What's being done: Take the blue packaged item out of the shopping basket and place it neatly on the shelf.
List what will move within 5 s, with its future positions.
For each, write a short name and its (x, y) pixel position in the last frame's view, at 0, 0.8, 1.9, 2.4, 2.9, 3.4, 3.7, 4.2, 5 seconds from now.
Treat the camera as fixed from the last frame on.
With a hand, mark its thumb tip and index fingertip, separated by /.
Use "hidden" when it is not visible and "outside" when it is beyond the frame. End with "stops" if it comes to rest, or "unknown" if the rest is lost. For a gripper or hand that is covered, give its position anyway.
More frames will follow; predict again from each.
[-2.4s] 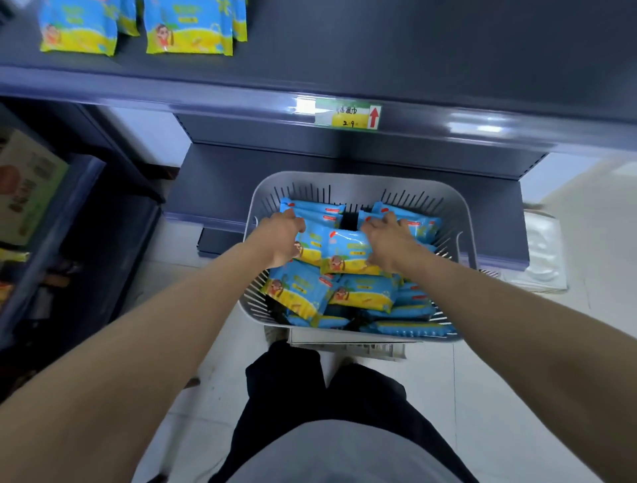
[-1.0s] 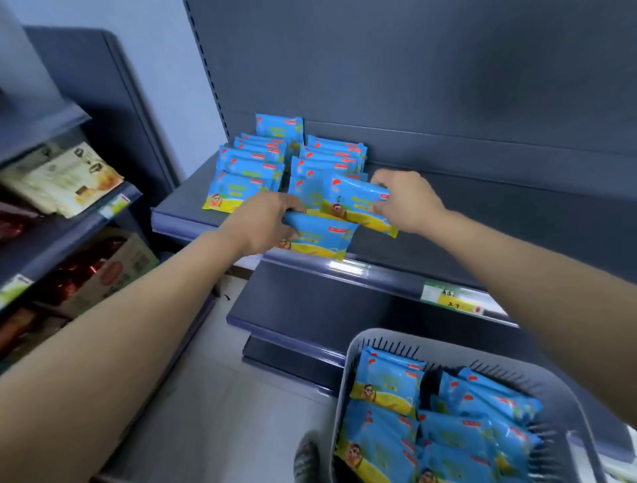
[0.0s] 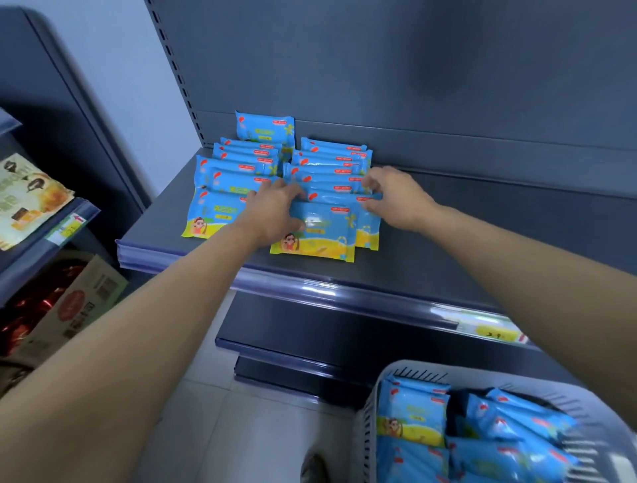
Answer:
blue and yellow wipes pack: (317, 231) (332, 238) stops
blue and yellow wipes pack: (356, 215) (368, 222) stops
blue and yellow wipes pack: (412, 415) (429, 424) (454, 422) (436, 235) (423, 198) (416, 184) (419, 190) stops
blue and yellow wipes pack: hidden (506, 440) (502, 428) (479, 191) (421, 157) (415, 165) stops
blue and yellow wipes pack: (412, 468) (412, 468) (412, 468) (412, 468) (412, 468) (412, 468) (412, 468) (412, 468) (410, 482)
blue and yellow wipes pack: outside outside outside outside outside outside outside outside (494, 475)
left hand: (304, 226)/(300, 196) (455, 446)/(453, 409) (451, 432)/(459, 412) (416, 237)/(425, 223) (409, 190)/(416, 170) (404, 169)/(406, 146) (412, 165)/(414, 140) (522, 297)/(520, 261) outside/(409, 443)
right hand: (362, 203)/(365, 187) (506, 431)/(494, 404) outside/(521, 450) (501, 185)/(496, 170) (445, 150)/(446, 141) (467, 141)/(458, 135) (482, 150)/(472, 143) (555, 298)/(545, 280) (521, 475)/(502, 434)

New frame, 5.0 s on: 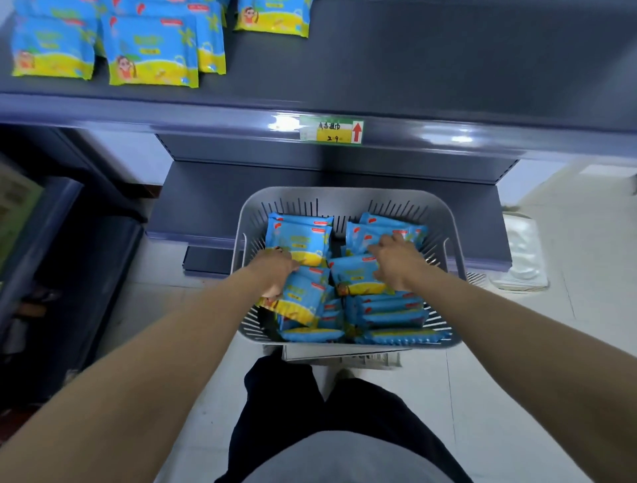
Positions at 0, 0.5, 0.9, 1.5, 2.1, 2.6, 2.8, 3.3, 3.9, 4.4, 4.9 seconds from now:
blue and yellow wipes pack: (297, 294) (302, 267) (304, 133) (267, 38) (282, 37) (272, 31) stops
blue and yellow wipes pack: (358, 275) (368, 259) (350, 57) outside stops
blue and yellow wipes pack: (298, 240) (298, 240) (298, 240) (298, 240) (298, 240) (298, 240) (298, 240) (305, 242) (307, 245) (306, 212) (237, 60)
blue and yellow wipes pack: hidden hidden (385, 260) (385, 260) (385, 260) (385, 260) (385, 260) (379, 257) (375, 259) (379, 183) (302, 35)
left hand: (275, 292)/(295, 265) (287, 266)/(291, 247) (288, 137)/(286, 112) (250, 38)/(248, 12) (261, 17)/outside (294, 39)/(295, 18) (313, 146)/(316, 131) (287, 244)/(292, 218) (283, 245)/(291, 218) (301, 211)/(299, 193) (230, 70)/(219, 29)
right hand: (378, 270)/(371, 247) (372, 246)/(373, 243) (369, 55)/(376, 40) (290, 0)/outside outside (331, 44)/(334, 24) (354, 140)/(357, 125) (387, 243)/(389, 222) (395, 262)/(393, 235) (397, 179)/(396, 162) (297, 41)/(298, 11)

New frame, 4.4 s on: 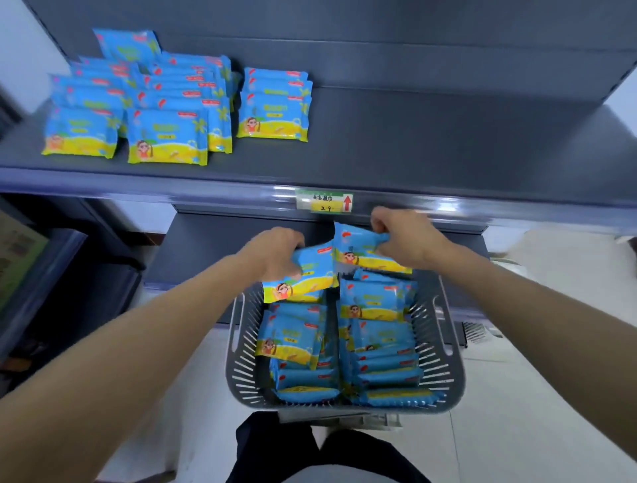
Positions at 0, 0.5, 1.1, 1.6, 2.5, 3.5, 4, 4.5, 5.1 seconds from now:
blue and yellow wipes pack: (302, 275) (243, 153) (266, 132) (276, 135) (276, 135) (276, 135) hidden hidden hidden
blue and yellow wipes pack: (368, 249) (301, 130) (286, 104) stops
blue and yellow wipes pack: hidden (294, 284) (294, 284) (294, 284) (309, 288) (313, 277) (237, 168) (244, 133) (269, 145)
blue and yellow wipes pack: (373, 300) (373, 300) (373, 300) (373, 300) (363, 299) (332, 204) (281, 138) (286, 118) (297, 120)
left hand: (296, 274)/(295, 257) (237, 159)/(229, 129) (261, 132)/(263, 111) (283, 126)/(287, 101) (302, 292)/(303, 272) (286, 264)/(292, 260) (221, 163)/(221, 149) (240, 126)/(238, 112) (278, 152)/(279, 123)
right hand: (384, 245)/(383, 231) (294, 130)/(295, 107) (294, 96)/(298, 82) (328, 106)/(328, 91) (382, 306)/(378, 279) (356, 211)/(354, 190) (288, 140)/(282, 115) (293, 114)/(304, 87) (340, 180)/(342, 164)

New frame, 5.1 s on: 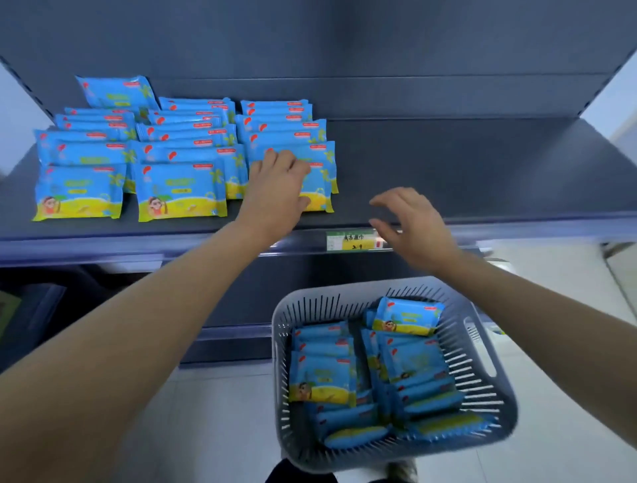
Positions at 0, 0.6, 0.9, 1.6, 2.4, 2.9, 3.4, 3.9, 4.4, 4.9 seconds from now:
blue and yellow wipes pack: (322, 378) (322, 378) (331, 374) (326, 371) (300, 229) (272, 191) (283, 194) (272, 189) stops
blue and yellow wipes pack: (407, 317) (395, 318) (390, 319) (367, 305) (315, 187) (307, 166) (319, 168) stops
left hand: (306, 196)/(304, 166) (368, 337)/(360, 314) (333, 369)/(326, 335) (315, 377)/(316, 349) (288, 233)/(289, 211) (264, 186)/(263, 169) (274, 179)/(259, 144) (332, 317)/(328, 295) (314, 372)/(314, 337) (313, 368)/(319, 336)
right hand: (374, 220)/(374, 204) (419, 325)/(406, 298) (420, 325)/(406, 301) (400, 301)/(382, 292) (311, 188)/(298, 162) (305, 167)/(311, 146) (339, 152)/(324, 136) (368, 304)/(359, 293) (414, 351)/(402, 322) (424, 348)/(413, 335)

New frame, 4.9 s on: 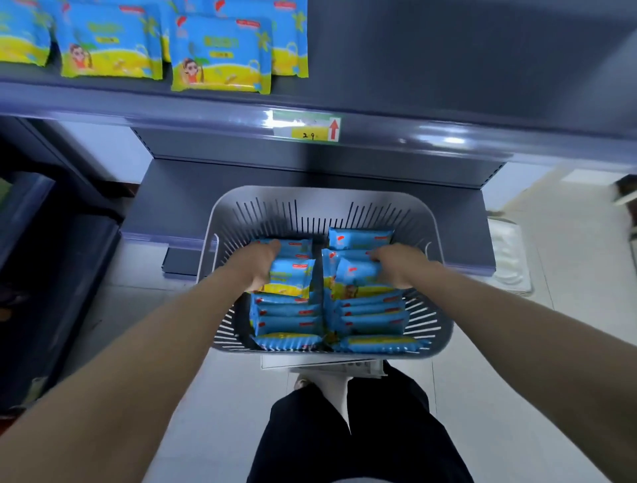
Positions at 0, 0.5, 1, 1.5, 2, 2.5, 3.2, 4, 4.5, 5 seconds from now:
blue and yellow wipes pack: (287, 277) (320, 169) (374, 35) (353, 13) (348, 11) (345, 18) stops
blue and yellow wipes pack: (360, 276) (388, 67) outside outside (381, 2) stops
blue and yellow wipes pack: hidden hidden hidden hidden hidden hidden hidden (298, 309) (292, 303) (295, 290)
blue and yellow wipes pack: hidden (367, 279) (367, 279) (367, 279) (367, 279) (367, 279) (354, 278) (360, 276) (354, 270) (352, 240)
left hand: (260, 273)/(273, 246) (295, 168)/(298, 148) (352, 30)/outside outside outside outside (302, 291)/(303, 265) (291, 346)/(298, 325) (287, 322)/(287, 314) (283, 290)/(288, 281)
right hand: (378, 272)/(372, 260) (401, 62)/(403, 50) outside outside outside outside (359, 291)/(355, 267) (374, 267)/(370, 263) (371, 259)/(366, 251) (372, 231)/(365, 223)

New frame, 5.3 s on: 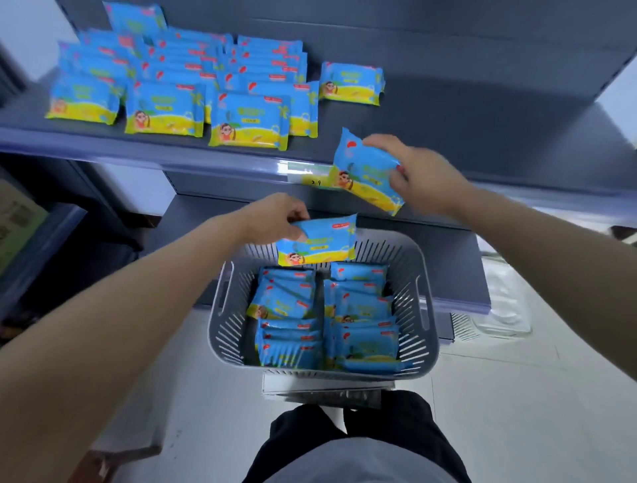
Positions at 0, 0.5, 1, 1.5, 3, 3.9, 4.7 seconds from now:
blue and yellow wipes pack: (318, 241) (363, 137) (358, 116) (355, 103) (349, 99) stops
blue and yellow wipes pack: (367, 173) (382, 91) (352, 71) (358, 73) stops
blue and yellow wipes pack: (279, 302) (279, 302) (279, 302) (279, 302) (288, 303) (304, 265) (361, 129)
blue and yellow wipes pack: (362, 306) (362, 306) (362, 306) (362, 306) (352, 305) (368, 247) (365, 109)
left hand: (304, 238)/(304, 229) (346, 116)/(360, 113) (345, 89)/(354, 78) (342, 78)/(347, 59) (263, 300)/(281, 278) (289, 259)/(292, 253) (336, 128)/(340, 121)
right hand: (395, 171)/(367, 141) (393, 97)/(380, 78) (364, 74)/(356, 37) (387, 57)/(386, 37) (358, 309)/(362, 296) (370, 240)/(362, 227) (377, 106)/(373, 84)

